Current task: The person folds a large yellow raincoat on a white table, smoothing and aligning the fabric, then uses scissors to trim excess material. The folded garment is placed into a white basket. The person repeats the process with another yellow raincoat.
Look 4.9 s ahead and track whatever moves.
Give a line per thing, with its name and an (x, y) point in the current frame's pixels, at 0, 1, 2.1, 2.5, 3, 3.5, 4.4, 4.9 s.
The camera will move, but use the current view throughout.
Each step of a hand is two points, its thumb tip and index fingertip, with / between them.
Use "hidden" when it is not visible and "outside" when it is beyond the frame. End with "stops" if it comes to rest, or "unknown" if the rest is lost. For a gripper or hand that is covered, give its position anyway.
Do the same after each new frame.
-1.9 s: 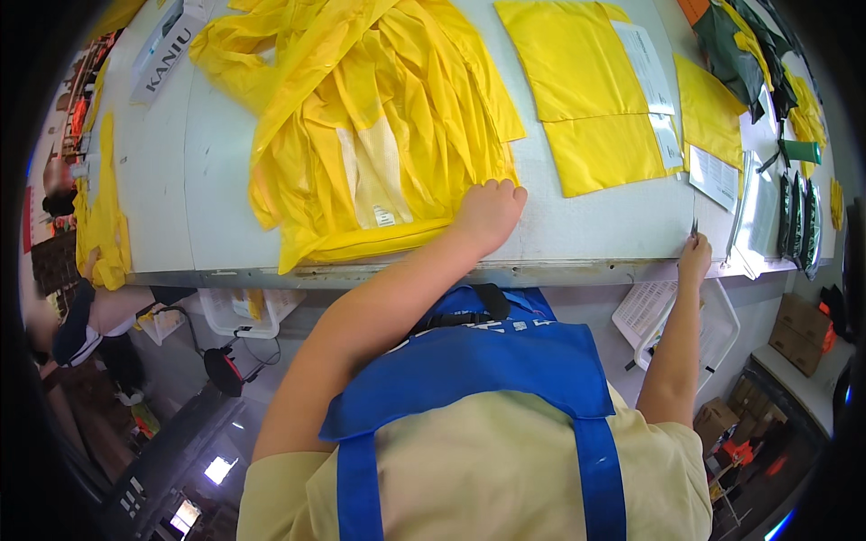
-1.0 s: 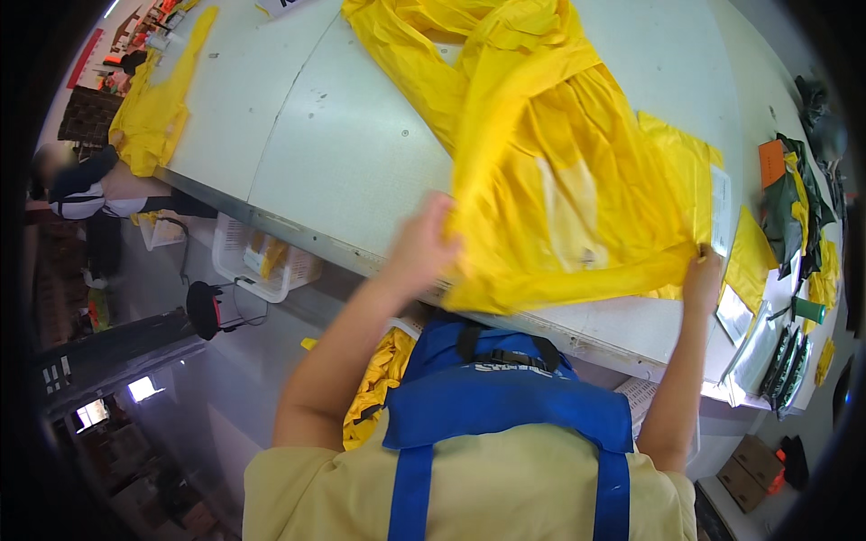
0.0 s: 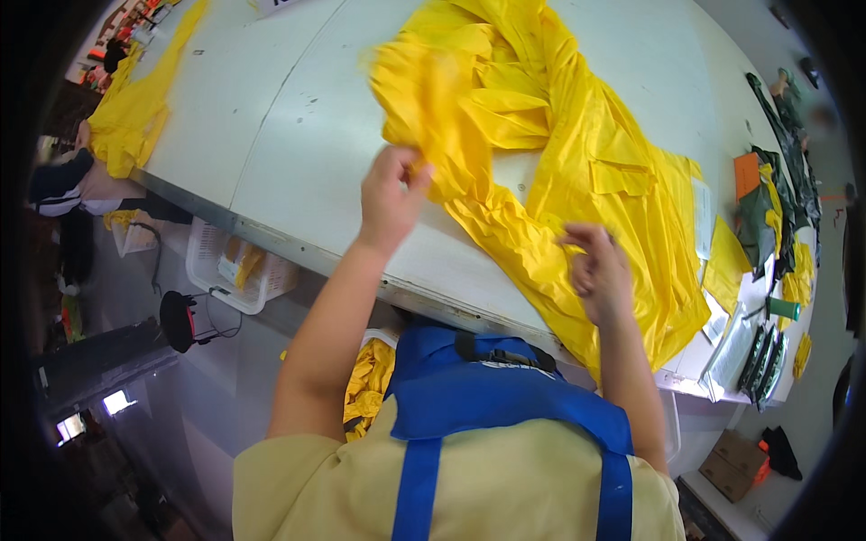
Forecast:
large yellow raincoat: (575, 196) (585, 215) (593, 226) (596, 229) (596, 227) (598, 231) (592, 230) (590, 247)
small thread scissors: (609, 239) (591, 283) (567, 305) (551, 311) (570, 307) (591, 307) (592, 327) (614, 346)
left hand: (424, 172)/(420, 158) (505, 280)/(516, 264) (507, 296)/(512, 285) (514, 306)/(524, 292) (512, 303)/(522, 289) (519, 340)/(534, 313) (469, 301)/(454, 284) (492, 337)/(495, 341)
right hand: (596, 227)/(568, 229) (559, 273)/(556, 247) (562, 325)/(565, 286) (553, 331)/(566, 302) (560, 322)/(580, 294) (550, 338)/(561, 300) (537, 321)/(574, 326) (599, 377)/(602, 309)

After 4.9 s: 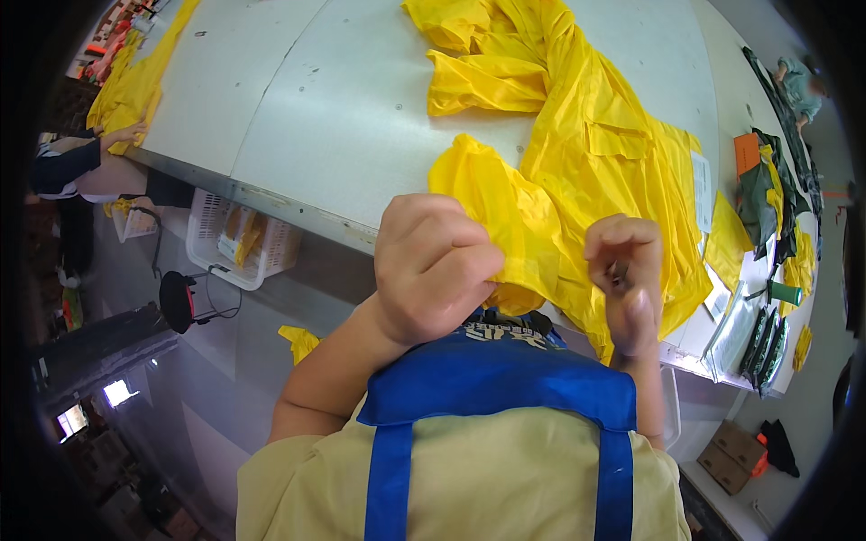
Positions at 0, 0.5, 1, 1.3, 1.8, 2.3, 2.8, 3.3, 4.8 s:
large yellow raincoat: (585, 169) (591, 175) (591, 178) (589, 167) (593, 152) (585, 190) (580, 196) (533, 190) (522, 161)
small thread scissors: (617, 275) (557, 284) (589, 272) (592, 240) (593, 200) (608, 232) (654, 200) (611, 221) hidden
left hand: (490, 266)/(493, 260) (502, 276)/(495, 279) (495, 280)/(490, 281) (491, 244)/(466, 224) (510, 235)/(473, 177) (195, 242)/(199, 209) (534, 159)/(515, 138) (440, 229)/(444, 210) (495, 166)/(492, 147)
right hand: (604, 305)/(602, 241) (550, 309)/(564, 276) (584, 291)/(589, 268) (542, 304)/(567, 228) (531, 220)/(552, 206) (603, 231)/(606, 221) (642, 198)/(650, 197) (609, 227)/(616, 214) (604, 203)/(597, 183)

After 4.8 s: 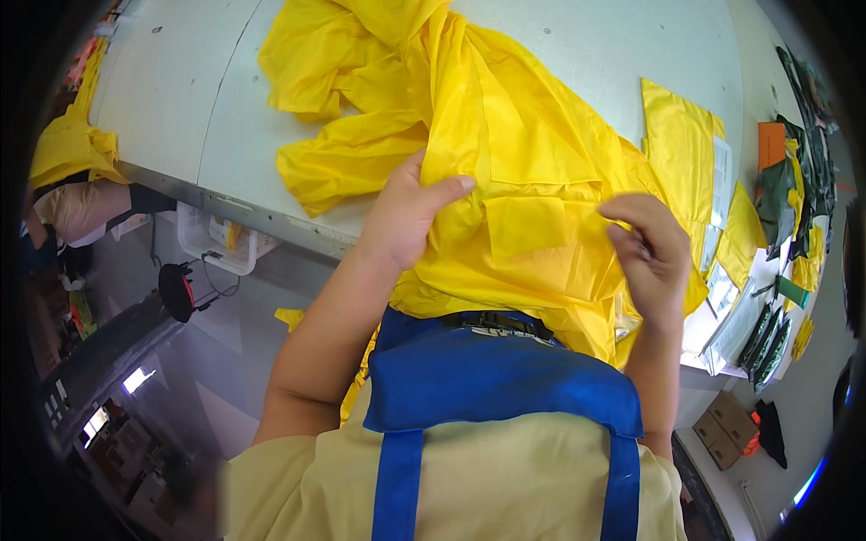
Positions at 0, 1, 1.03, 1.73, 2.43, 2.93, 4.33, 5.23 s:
large yellow raincoat: (507, 169) (498, 158) (499, 158) (497, 156) (496, 159) (490, 161) (485, 165) (443, 163)
small thread scissors: hidden (536, 208) (534, 207) (532, 204) (532, 206) (529, 209) (525, 213) (506, 182)
left hand: (470, 182)/(469, 148) (477, 196)/(472, 154) (478, 196)/(472, 154) (476, 201)/(476, 159) (478, 203)/(479, 162) (476, 208)/(476, 164) (468, 211)/(469, 167) (368, 241)/(362, 230)
right hand: (608, 232)/(602, 212) (536, 224)/(543, 192) (532, 225)/(540, 191) (522, 229)/(532, 195) (523, 223)/(530, 195) (520, 229)/(528, 198) (517, 232)/(522, 205) (435, 222)/(425, 198)

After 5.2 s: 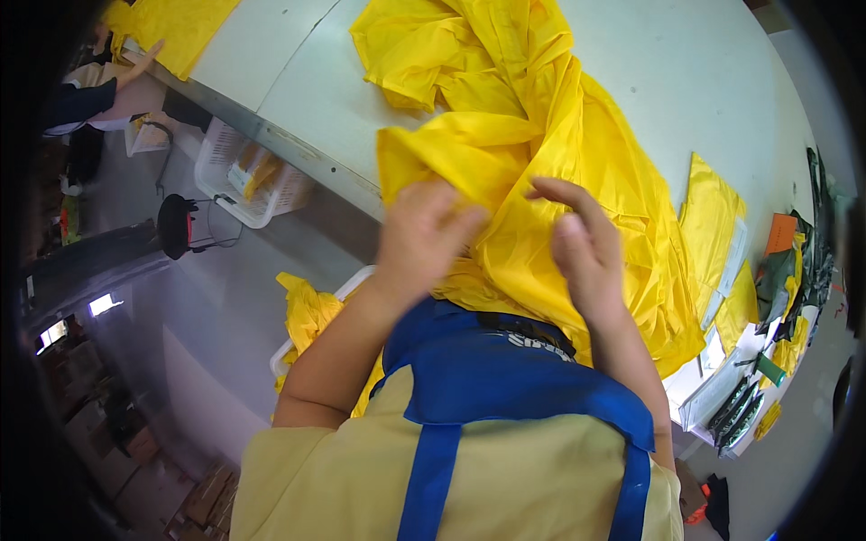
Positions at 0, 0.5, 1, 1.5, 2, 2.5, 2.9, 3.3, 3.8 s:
large yellow raincoat: (562, 169) (551, 186) (581, 191) stops
small thread scissors: (612, 200) (614, 179) (623, 213) (617, 222) (639, 223) (612, 221) (607, 235) (627, 228) (554, 270)
left hand: (469, 217)/(466, 205) (469, 193)/(447, 124) (511, 247)/(518, 222) (513, 240)/(513, 236) (432, 268)/(434, 274) (487, 261)/(507, 237) (495, 253)/(499, 244) (503, 254)/(502, 249) (516, 265)/(514, 261)
right hand: (561, 214)/(550, 192) (585, 188)/(581, 187) (596, 216)/(593, 201) (590, 226)/(588, 217) (616, 224)/(613, 216) (586, 226)/(585, 222) (579, 238)/(578, 235) (600, 232)/(605, 220) (560, 296)/(583, 295)

